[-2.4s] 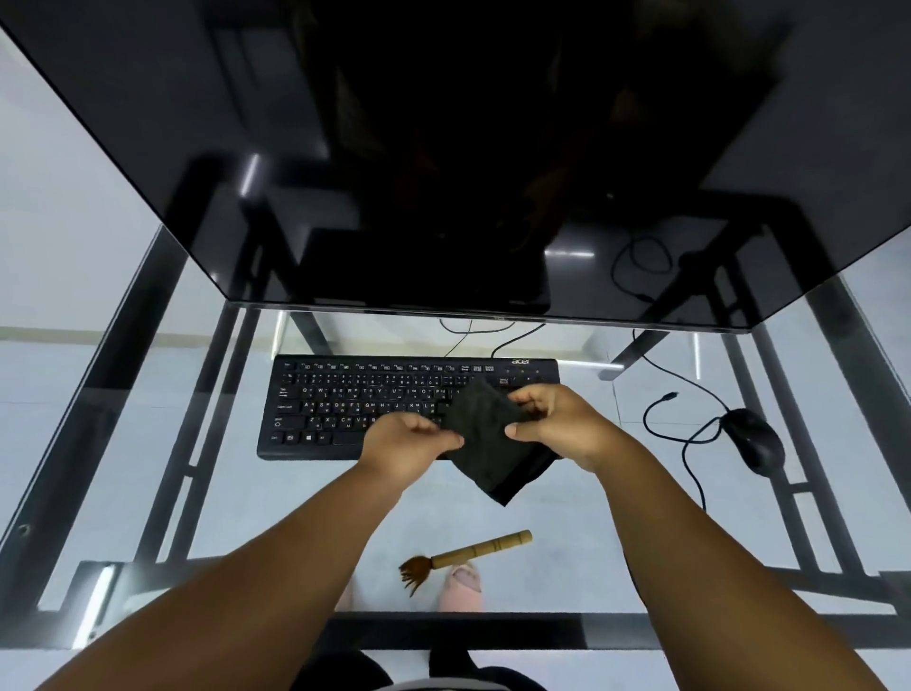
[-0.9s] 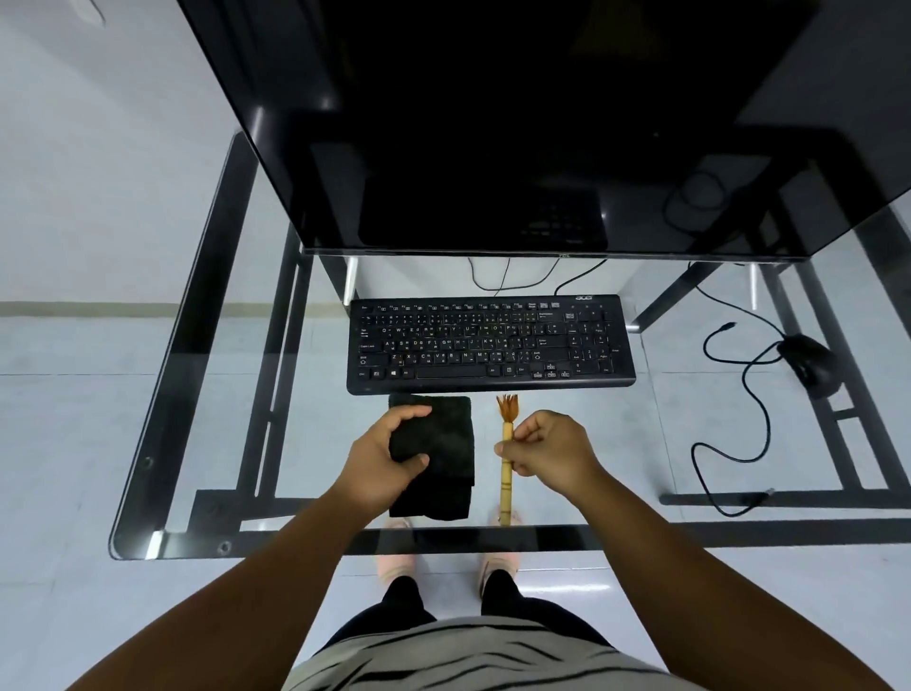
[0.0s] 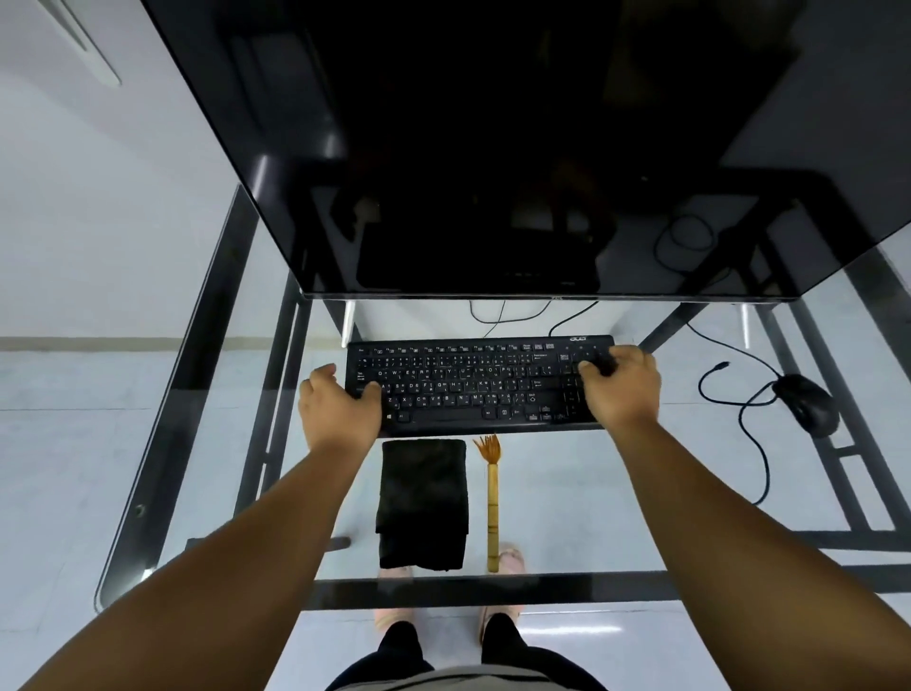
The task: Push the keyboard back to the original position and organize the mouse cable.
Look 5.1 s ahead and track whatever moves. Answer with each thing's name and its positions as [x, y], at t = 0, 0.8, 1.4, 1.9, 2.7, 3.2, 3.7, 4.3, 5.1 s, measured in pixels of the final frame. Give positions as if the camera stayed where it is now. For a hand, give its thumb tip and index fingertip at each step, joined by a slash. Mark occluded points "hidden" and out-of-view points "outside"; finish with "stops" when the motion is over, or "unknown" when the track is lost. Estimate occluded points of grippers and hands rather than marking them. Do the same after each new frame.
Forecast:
black keyboard: [481, 385] [488, 354] [488, 340] stops
black computer mouse: [807, 405] [807, 405] [807, 405] [807, 405] [807, 405] [821, 400] [817, 357] [762, 324] [795, 324]
left hand: [374, 383]/[331, 369] [406, 366]/[367, 354] [407, 369]/[362, 337] [405, 368]/[361, 331] [555, 361]/[528, 320] [650, 381]/[625, 338] [632, 369]/[602, 328] [602, 364]/[574, 322] [596, 371]/[572, 330]
right hand: [585, 362]/[609, 353] [628, 378]/[602, 357] [626, 357]/[606, 327] [623, 359]/[608, 331] [689, 347]/[694, 320] [818, 404]/[822, 374] [778, 380]/[790, 357] [723, 340]/[729, 329] [769, 381]/[752, 371]

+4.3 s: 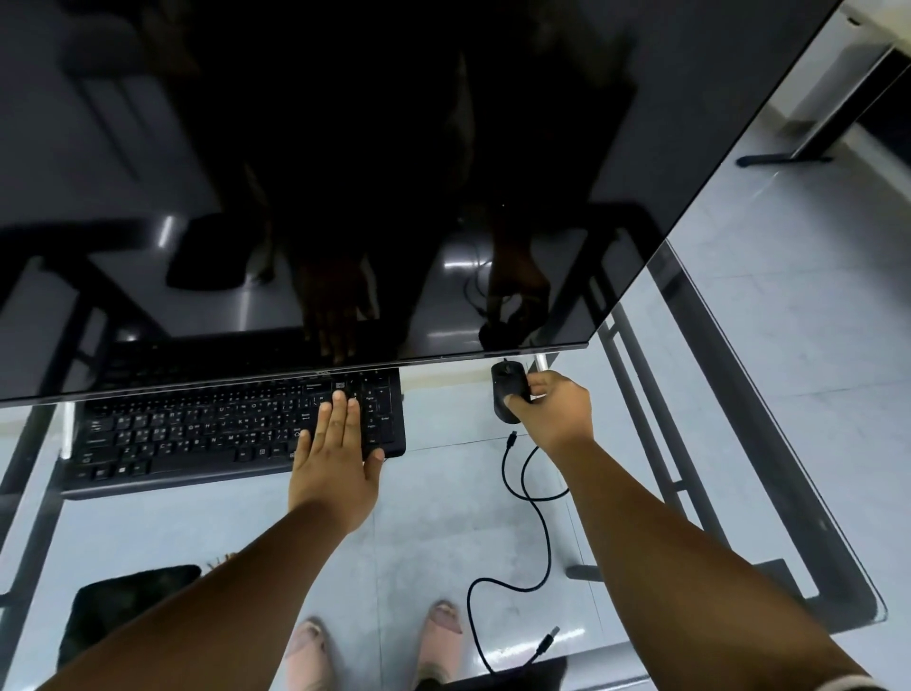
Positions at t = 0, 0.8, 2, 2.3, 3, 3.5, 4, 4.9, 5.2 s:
black computer mouse: [510, 390] [479, 413] stops
black USB cable: [541, 541] [541, 541] [485, 490] [487, 468] [428, 407] [405, 383] [405, 424] [375, 385] [354, 391]
left hand: [375, 441]/[345, 395] [369, 450]/[347, 403] [336, 412]/[336, 438] [245, 375]/[252, 392] [236, 404]/[238, 385] [273, 457]/[317, 490] [197, 397]/[226, 380] [303, 421]/[334, 469] [255, 391]/[271, 414]
right hand: [511, 396]/[523, 381] [553, 440]/[529, 433] [411, 369]/[410, 370] [402, 384]/[416, 395] [372, 447]/[363, 455] [404, 357]/[422, 360] [408, 436]/[409, 456] [394, 372]/[398, 374] [395, 413]/[399, 418]

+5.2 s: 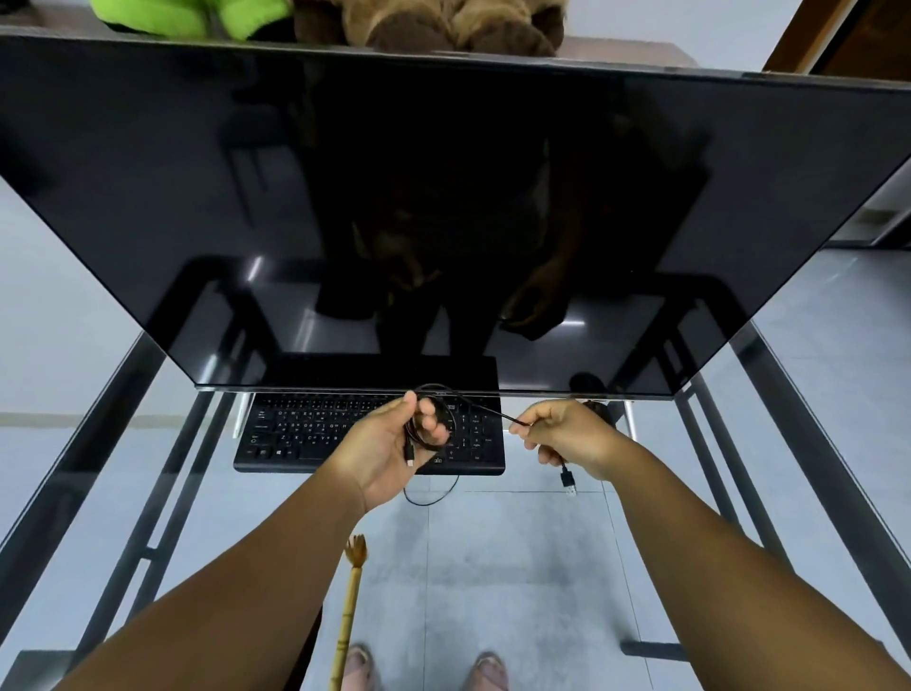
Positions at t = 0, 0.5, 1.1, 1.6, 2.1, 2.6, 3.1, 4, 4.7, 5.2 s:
black USB cable: [463, 413] [465, 409] [473, 413] [475, 416] [470, 401] [475, 404] [471, 401] [442, 387] [469, 399] [485, 418]
left hand: [418, 395]/[433, 413] [430, 400]/[452, 408] [458, 421]/[473, 423] [463, 418]/[463, 426] [461, 411]/[462, 413] [463, 417]/[471, 414] [468, 413]/[469, 415] [406, 376]/[406, 379] [456, 407]/[457, 408] [475, 430]/[472, 429]
right hand: [513, 430]/[515, 435] [530, 408]/[527, 416] [501, 412]/[507, 412] [501, 426]/[506, 416] [504, 413]/[500, 404] [495, 432]/[483, 421] [499, 438]/[497, 428] [551, 431]/[554, 449] [504, 411]/[499, 398] [509, 410]/[507, 412]

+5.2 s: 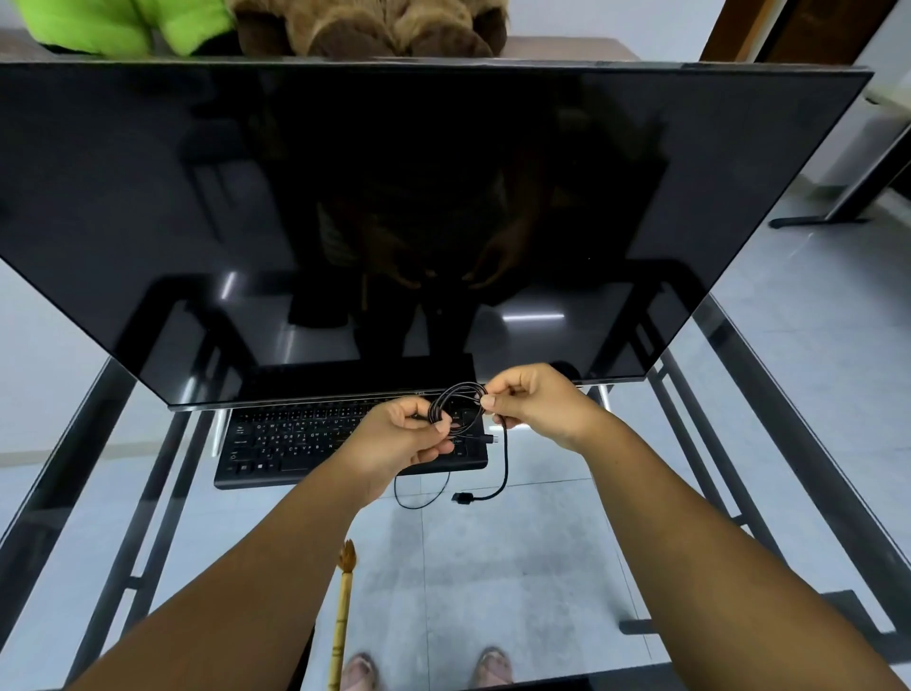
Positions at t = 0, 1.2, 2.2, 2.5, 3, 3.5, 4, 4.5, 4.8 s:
black USB cable: [461, 412] [449, 386] [466, 374] [476, 384] [523, 425] [527, 421] [526, 417] [518, 419] [518, 419]
left hand: [451, 424]/[449, 424] [440, 394]/[440, 398] [458, 380]/[450, 403] [466, 394]/[468, 405] [511, 428]/[499, 438] [514, 419]/[508, 434] [503, 405]/[487, 409] [384, 443]/[386, 441] [276, 506]/[250, 501]
right hand: [483, 402]/[482, 404] [487, 390]/[494, 393] [481, 382]/[497, 360] [494, 394]/[515, 374] [569, 437]/[570, 438] [559, 486]/[561, 447] [550, 488]/[560, 447] [483, 498]/[485, 465] [371, 537]/[388, 546]

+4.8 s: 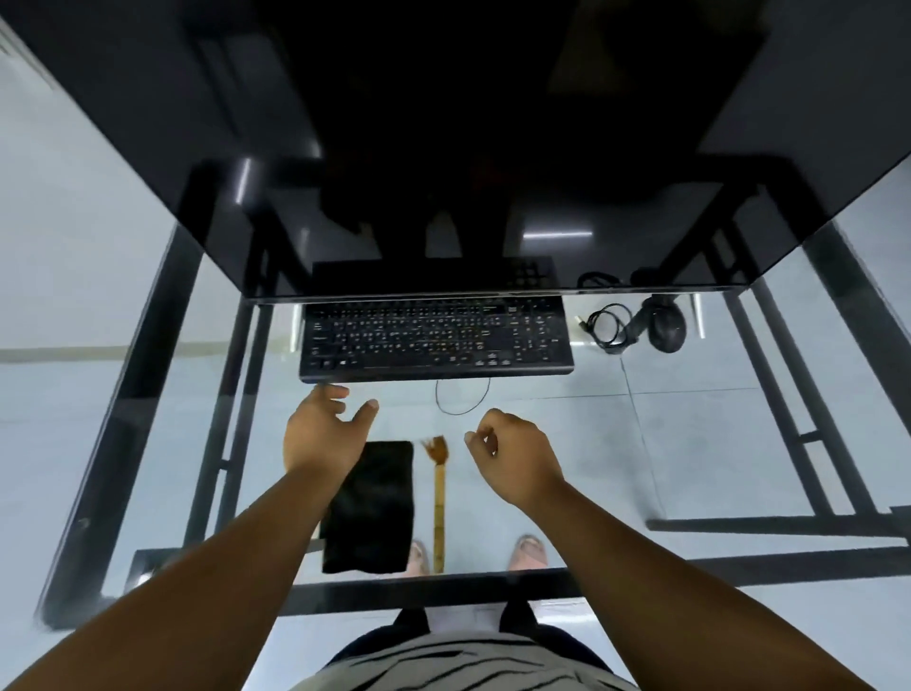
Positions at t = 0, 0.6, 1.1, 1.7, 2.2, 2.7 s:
black folded cloth: [370, 509] [373, 506] [343, 404] outside outside outside
small bamboo-handled brush: [438, 503] [444, 496] [441, 372] outside outside outside
left hand: [374, 399]/[345, 393] [376, 475]/[354, 465] [342, 363]/[323, 343] outside outside outside
right hand: [468, 432]/[484, 441] [438, 477]/[459, 491] [431, 358]/[442, 356] outside outside outside

